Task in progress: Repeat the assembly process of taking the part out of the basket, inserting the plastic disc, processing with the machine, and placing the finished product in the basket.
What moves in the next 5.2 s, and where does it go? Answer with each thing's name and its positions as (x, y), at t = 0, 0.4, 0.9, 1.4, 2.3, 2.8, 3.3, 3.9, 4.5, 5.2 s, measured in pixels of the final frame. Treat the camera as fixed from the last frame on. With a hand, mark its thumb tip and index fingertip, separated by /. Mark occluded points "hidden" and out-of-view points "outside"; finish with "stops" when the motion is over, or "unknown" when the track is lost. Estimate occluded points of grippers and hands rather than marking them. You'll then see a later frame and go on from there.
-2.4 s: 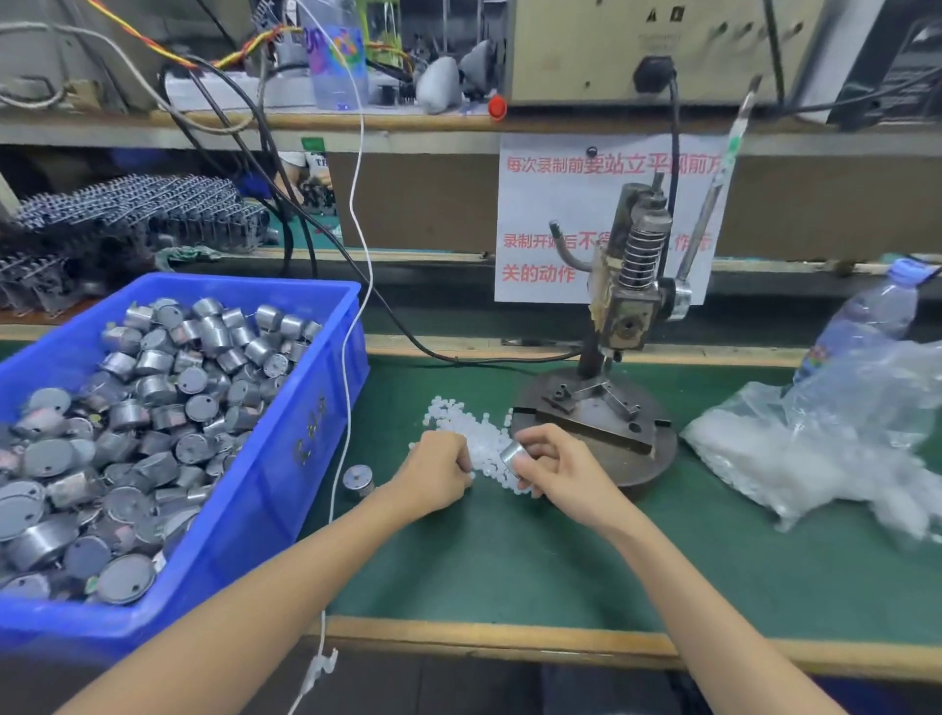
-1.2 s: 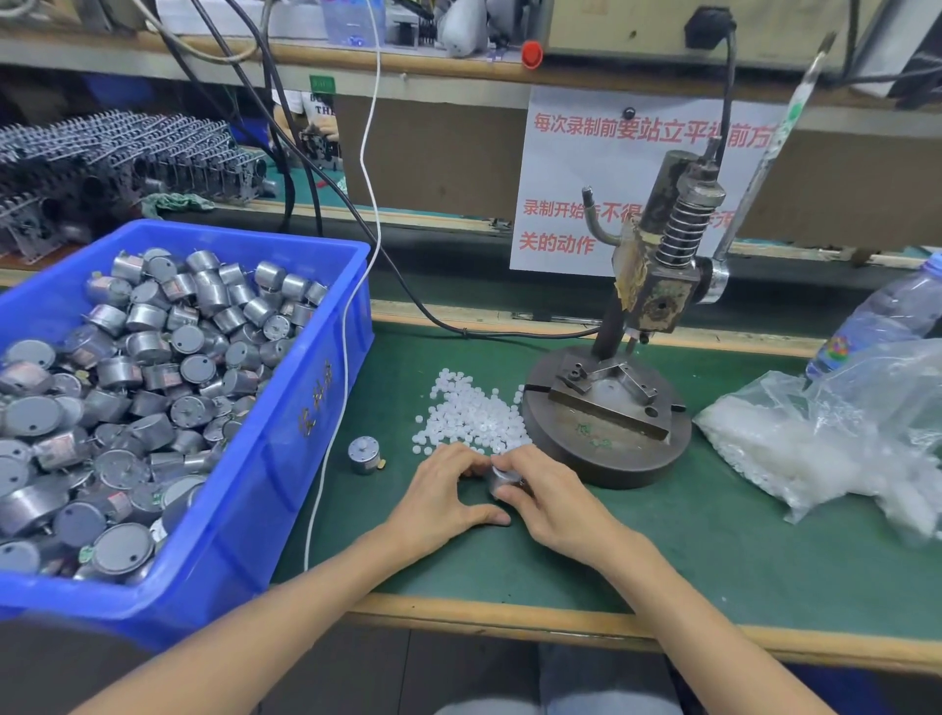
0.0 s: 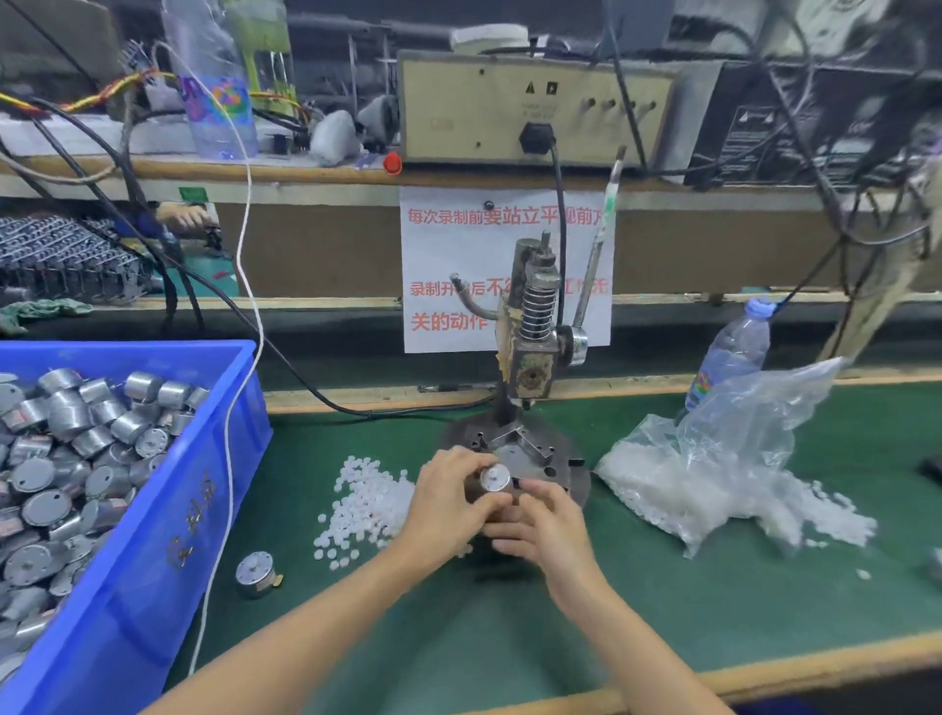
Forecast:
small silver cylindrical motor: (495, 481) (516, 441) (516, 440) (516, 441) (583, 503) (825, 679) outside hidden hidden hidden
metal hand press lever: (598, 248) (598, 248) (628, 247) (670, 316) (595, 249) stops
left hand: (509, 487)/(500, 453) (527, 449)/(516, 423) (529, 446)/(514, 427) (526, 449)/(511, 430) (587, 512)/(583, 492) (846, 713)/(827, 678) outside outside outside/(921, 674) (343, 393)/(330, 362)
right hand: (521, 497)/(512, 483) (601, 384)/(588, 373) (627, 215)/(627, 228) (650, 308)/(646, 310) (570, 515)/(582, 501) (811, 680)/(811, 670) outside outside outside (421, 387)/(419, 380)

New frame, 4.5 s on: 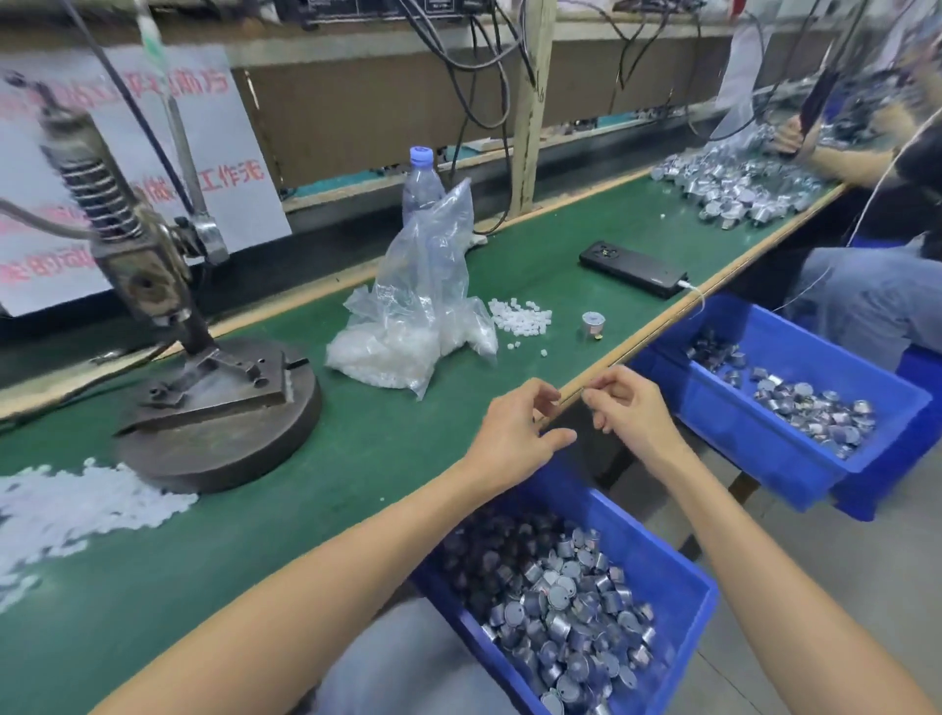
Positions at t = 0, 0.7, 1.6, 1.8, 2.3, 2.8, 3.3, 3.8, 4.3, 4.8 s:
small silver cylindrical motor: hidden hidden hidden hidden outside outside (51, 458) (85, 524) (101, 545) (95, 557)
left hand: (573, 431)/(559, 399) outside unknown
right hand: (585, 398)/(589, 395) outside outside outside outside outside (7, 483)/(38, 467) (71, 525)/(78, 509) (99, 543)/(82, 535) (91, 558)/(82, 548)

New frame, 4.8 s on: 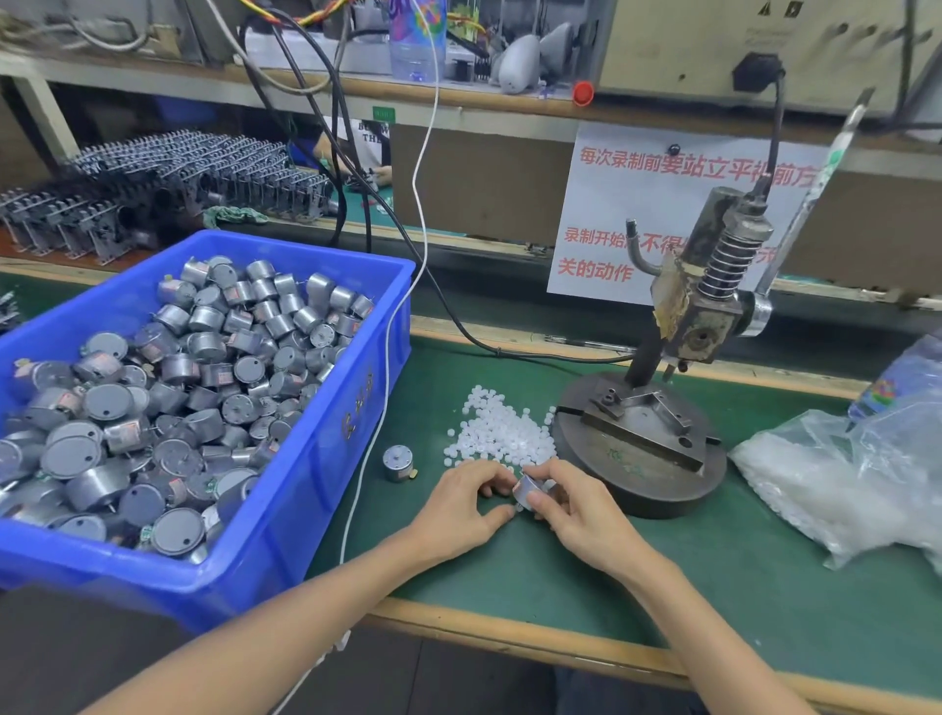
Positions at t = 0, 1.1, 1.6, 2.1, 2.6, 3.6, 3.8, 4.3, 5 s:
small silver cylindrical motor: (527, 491) (520, 498) (526, 489) (525, 490) (520, 496) (649, 412) stops
metal hand press lever: (811, 196) (811, 196) (811, 196) (811, 196) (811, 196) (811, 196) (811, 196) (811, 196) (921, 281)
left hand: (514, 504)/(517, 486) (513, 500)/(514, 482) (510, 494)/(516, 476) (513, 496)/(517, 478) (518, 496)/(520, 476) (661, 423)/(640, 398) (662, 416)/(646, 387) stops
right hand: (527, 490)/(523, 478) (519, 496)/(508, 477) (530, 485)/(523, 475) (528, 485)/(520, 474) (525, 504)/(513, 482) (685, 431)/(676, 421) (700, 441)/(687, 428) (870, 172)/(863, 152) outside/(902, 278)

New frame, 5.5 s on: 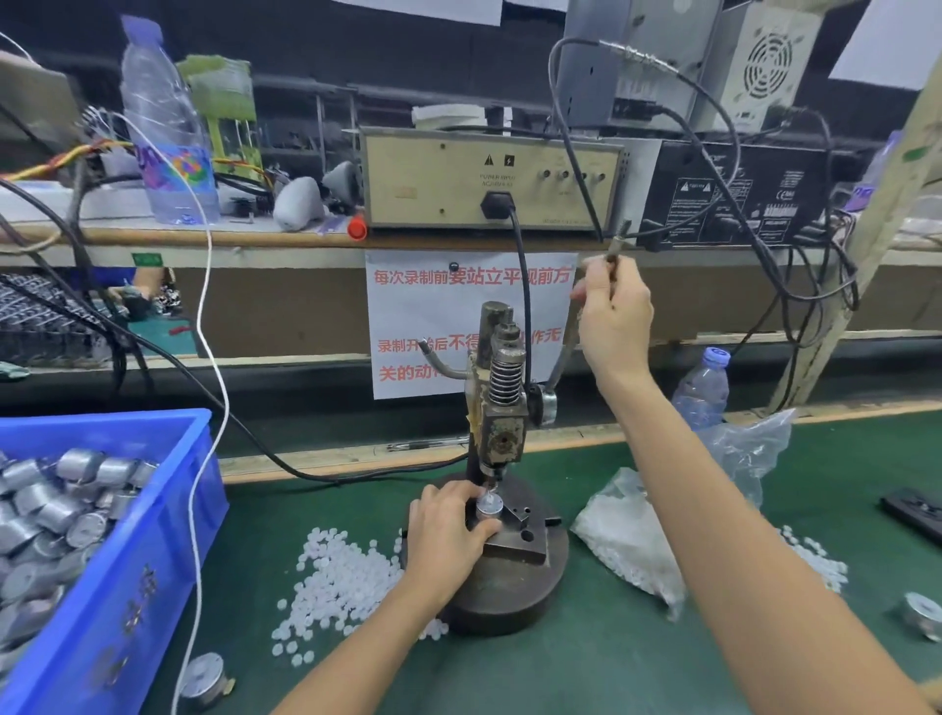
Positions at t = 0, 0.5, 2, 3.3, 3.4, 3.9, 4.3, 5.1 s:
small silver cylindrical motor: (489, 506) (488, 504) outside hidden hidden hidden hidden hidden
metal hand press lever: (587, 305) (565, 300) stops
left hand: (500, 509)/(483, 482) (497, 509)/(480, 478) outside outside outside (773, 693)/(771, 656) (450, 522)/(452, 488) outside
right hand: (601, 258)/(581, 273) (540, 487)/(521, 486) outside outside outside (795, 618)/(799, 646) (500, 492)/(502, 513) outside

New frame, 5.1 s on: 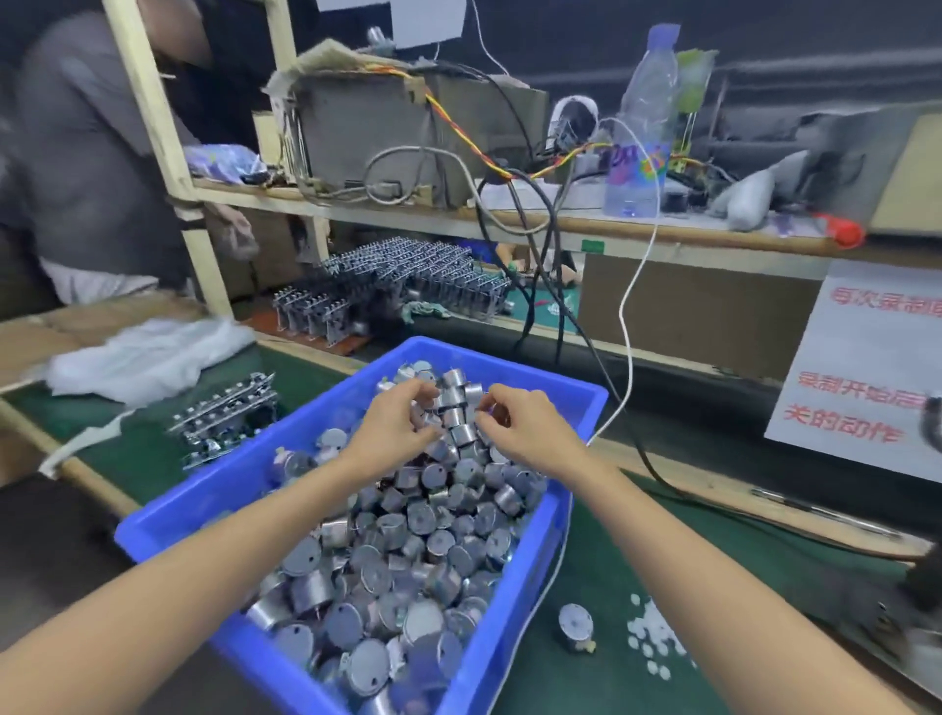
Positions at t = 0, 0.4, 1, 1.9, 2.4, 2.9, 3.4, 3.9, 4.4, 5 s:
small silver cylindrical motor: hidden hidden (553, 405) (788, 706) outside outside outside outside (895, 713) outside
left hand: (441, 426)/(439, 394) (439, 454)/(439, 431) (565, 426)/(564, 396) (728, 665)/(721, 660) (747, 706)/outside (716, 685)/(727, 681) (738, 711)/(737, 697) (716, 701)/(733, 685) outside/(902, 693) outside
right hand: (480, 412)/(479, 415) (464, 424)/(464, 423) (544, 404)/(562, 410) (784, 708)/(769, 666) outside/(775, 697) outside/(764, 704) outside/(763, 703) outside/(745, 709) outside/(896, 688) outside

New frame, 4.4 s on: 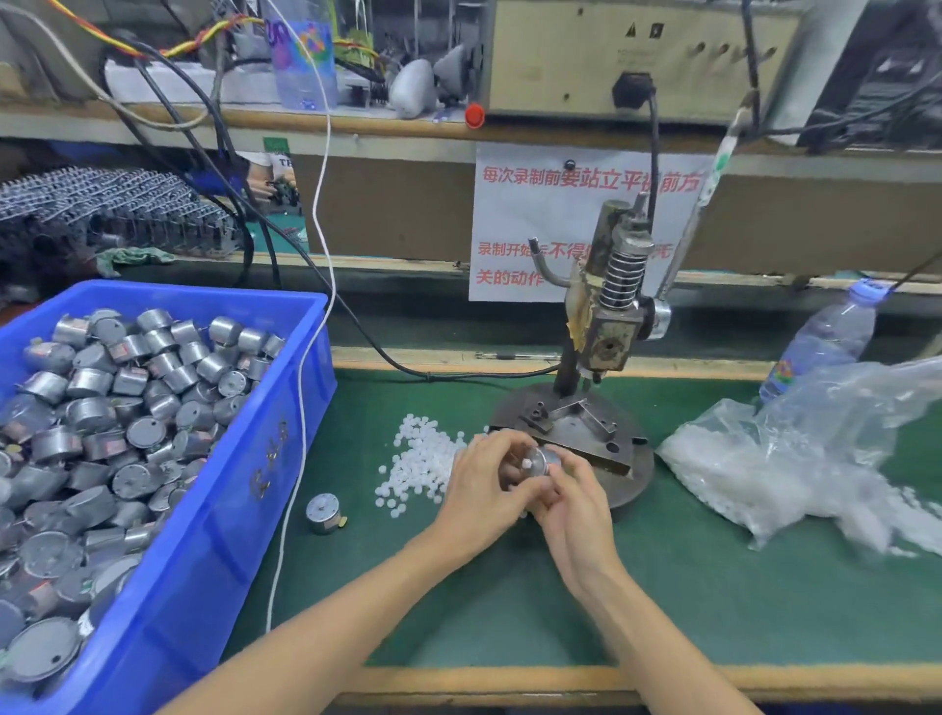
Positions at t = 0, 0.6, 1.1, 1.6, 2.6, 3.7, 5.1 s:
small silver cylindrical motor: (539, 464) (579, 415) (579, 414) (578, 415) (639, 463) outside hidden
metal hand press lever: (704, 202) (704, 202) (770, 239) (781, 290) (708, 214) stops
left hand: (549, 476)/(540, 449) (592, 420)/(572, 395) (593, 418)/(574, 397) (592, 420)/(571, 396) (648, 471)/(633, 454) outside (478, 359)/(474, 338)
right hand: (547, 466)/(540, 449) (723, 300)/(708, 280) (753, 216)/(740, 250) (756, 273)/(741, 284) (645, 464)/(642, 459) outside (543, 359)/(537, 364)

